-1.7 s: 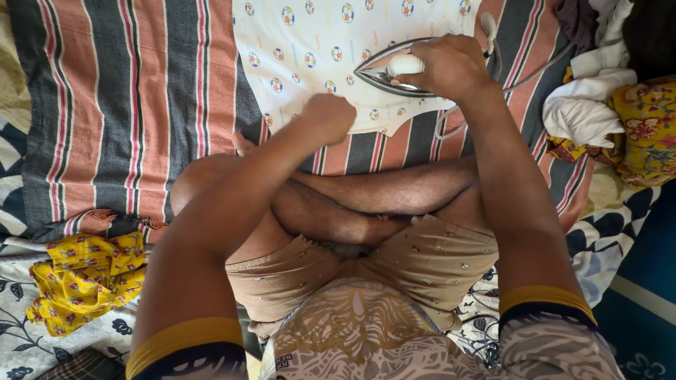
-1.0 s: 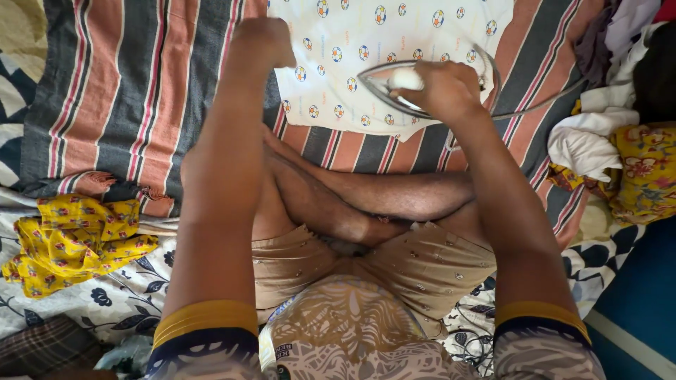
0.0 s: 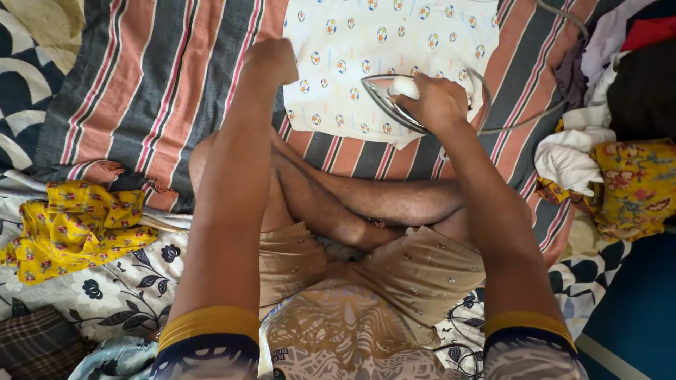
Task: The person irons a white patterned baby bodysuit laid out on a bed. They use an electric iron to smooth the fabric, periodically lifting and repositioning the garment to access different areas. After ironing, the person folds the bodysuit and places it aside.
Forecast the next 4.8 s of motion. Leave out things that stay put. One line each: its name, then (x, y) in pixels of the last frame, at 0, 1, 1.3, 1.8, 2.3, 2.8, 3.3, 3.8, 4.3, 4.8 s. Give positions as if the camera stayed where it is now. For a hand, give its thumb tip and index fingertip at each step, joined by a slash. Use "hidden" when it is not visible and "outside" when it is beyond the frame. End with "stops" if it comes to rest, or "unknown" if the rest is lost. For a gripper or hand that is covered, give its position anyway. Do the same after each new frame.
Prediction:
white and chrome electric iron: (412, 99) outside (345, 34) (343, 106) (421, 95) (419, 88) (478, 51) (423, 64) outside (362, 36)
left hand: (284, 70)/(282, 62) outside outside outside (293, 1)/outside (328, 30)/(321, 5) (327, 25)/(318, 0) (320, 20)/outside (318, 17)/outside (310, 12)/outside
right hand: (392, 101)/(414, 89) outside (324, 34)/(349, 16) (321, 115)/(343, 99) (406, 92)/(432, 83) (398, 91)/(422, 81) (476, 35)/(502, 41) (402, 65)/(429, 55) outside (345, 36)/(366, 17)

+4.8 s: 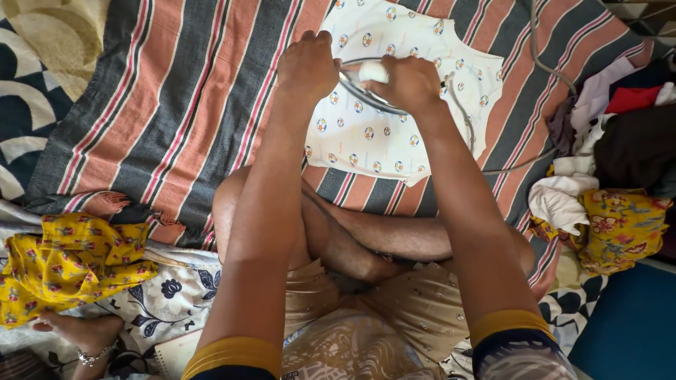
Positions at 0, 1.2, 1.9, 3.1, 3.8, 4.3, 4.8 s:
white and chrome electric iron: (382, 84) (400, 120) (475, 134) (481, 133) (479, 133) (530, 134) (569, 116)
right hand: (367, 84)/(387, 67) (385, 130)/(399, 112) (468, 126)/(491, 124) (473, 134)/(484, 123) (472, 132)/(484, 127) (545, 116)/(551, 124) (595, 107)/(593, 102)

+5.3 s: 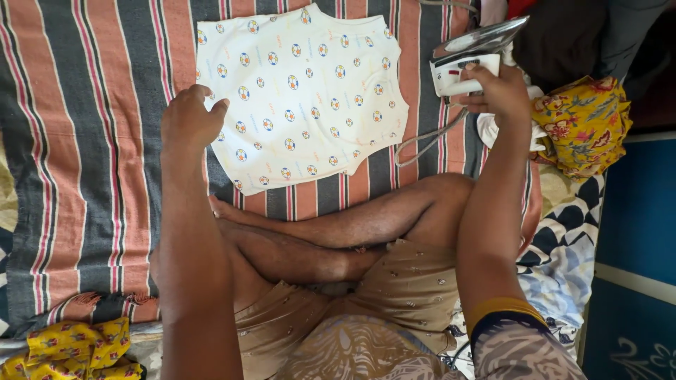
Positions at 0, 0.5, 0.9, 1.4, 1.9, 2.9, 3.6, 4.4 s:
white and chrome electric iron: (470, 63) (464, 71) (468, 60) (473, 41) (500, 60) stops
white patterned baby bodysuit: (301, 96) (301, 96) (301, 96) (301, 96) (301, 96) (312, 116) (328, 141) (327, 117)
left hand: (225, 102)/(206, 93) (225, 102)/(205, 93) (225, 100)/(205, 92) (225, 101)/(205, 92) (226, 100)/(206, 92) (330, 189)/(323, 182) (330, 193)/(314, 201) (320, 186)/(309, 170)
right hand: (472, 67)/(469, 71) (460, 79)/(475, 90) (475, 63)/(474, 66) (471, 47)/(481, 53) (490, 41)/(521, 44) (362, 162)/(370, 149) (364, 162)/(372, 146) (388, 153)/(394, 139)

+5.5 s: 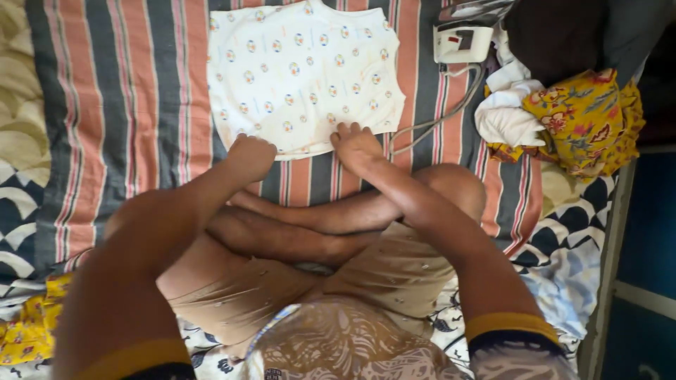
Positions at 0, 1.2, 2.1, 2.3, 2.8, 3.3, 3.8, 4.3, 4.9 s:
white patterned baby bodysuit: (304, 79) (316, 67) (312, 90) (310, 90) (303, 87) (311, 92) stops
left hand: (261, 164)/(265, 161) outside (255, 146)/(247, 151) (240, 146)/(235, 148) (230, 105)/(211, 111) (217, 71)/(194, 69) (265, 82)/(246, 52) (296, 104)/(285, 73) (285, 119)/(263, 96)
right hand: (341, 153)/(339, 140) outside (370, 140)/(368, 126) (375, 142)/(375, 130) (362, 139)/(368, 129) (357, 110)/(365, 103) (317, 86)/(336, 54) (305, 104)/(316, 74) (357, 107)/(380, 85)

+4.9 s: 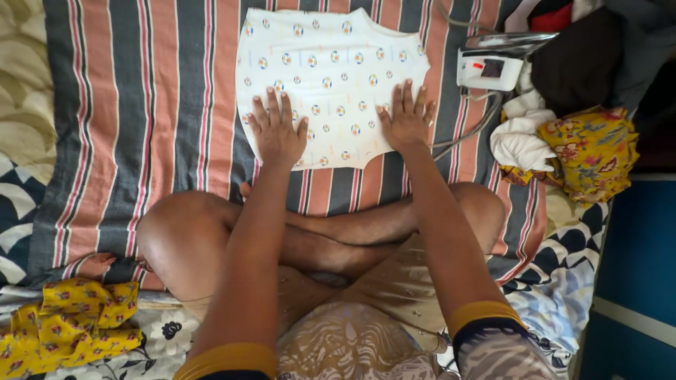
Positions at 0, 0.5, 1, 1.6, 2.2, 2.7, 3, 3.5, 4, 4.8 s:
white and chrome electric iron: (493, 63) (493, 63) (493, 63) (493, 63) (499, 57) (435, 83) (387, 117) (390, 108) (384, 114) (366, 125)
left hand: (306, 118)/(282, 94) (457, 307)/(498, 291) outside outside (284, 120)/(271, 103) (281, 113)/(268, 97) stops
right hand: (379, 108)/(399, 85) (382, 140)/(390, 119) (385, 136)/(395, 119) (505, 108)/(501, 107) (503, 66)/(509, 65) (429, 93)/(445, 75) (381, 130)/(382, 112) (375, 108)/(389, 94) (372, 114)/(390, 100) (355, 127)/(375, 112)

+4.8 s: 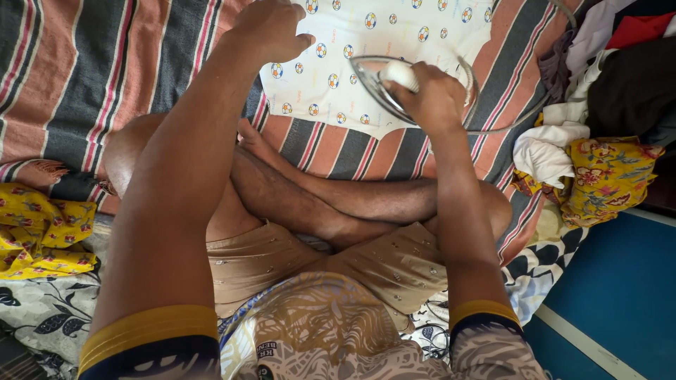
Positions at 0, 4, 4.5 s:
white and chrome electric iron: (404, 87) (325, 92) (377, 72)
right hand: (385, 85)/(411, 77) (348, 100)/(368, 85) (375, 79)/(403, 72)

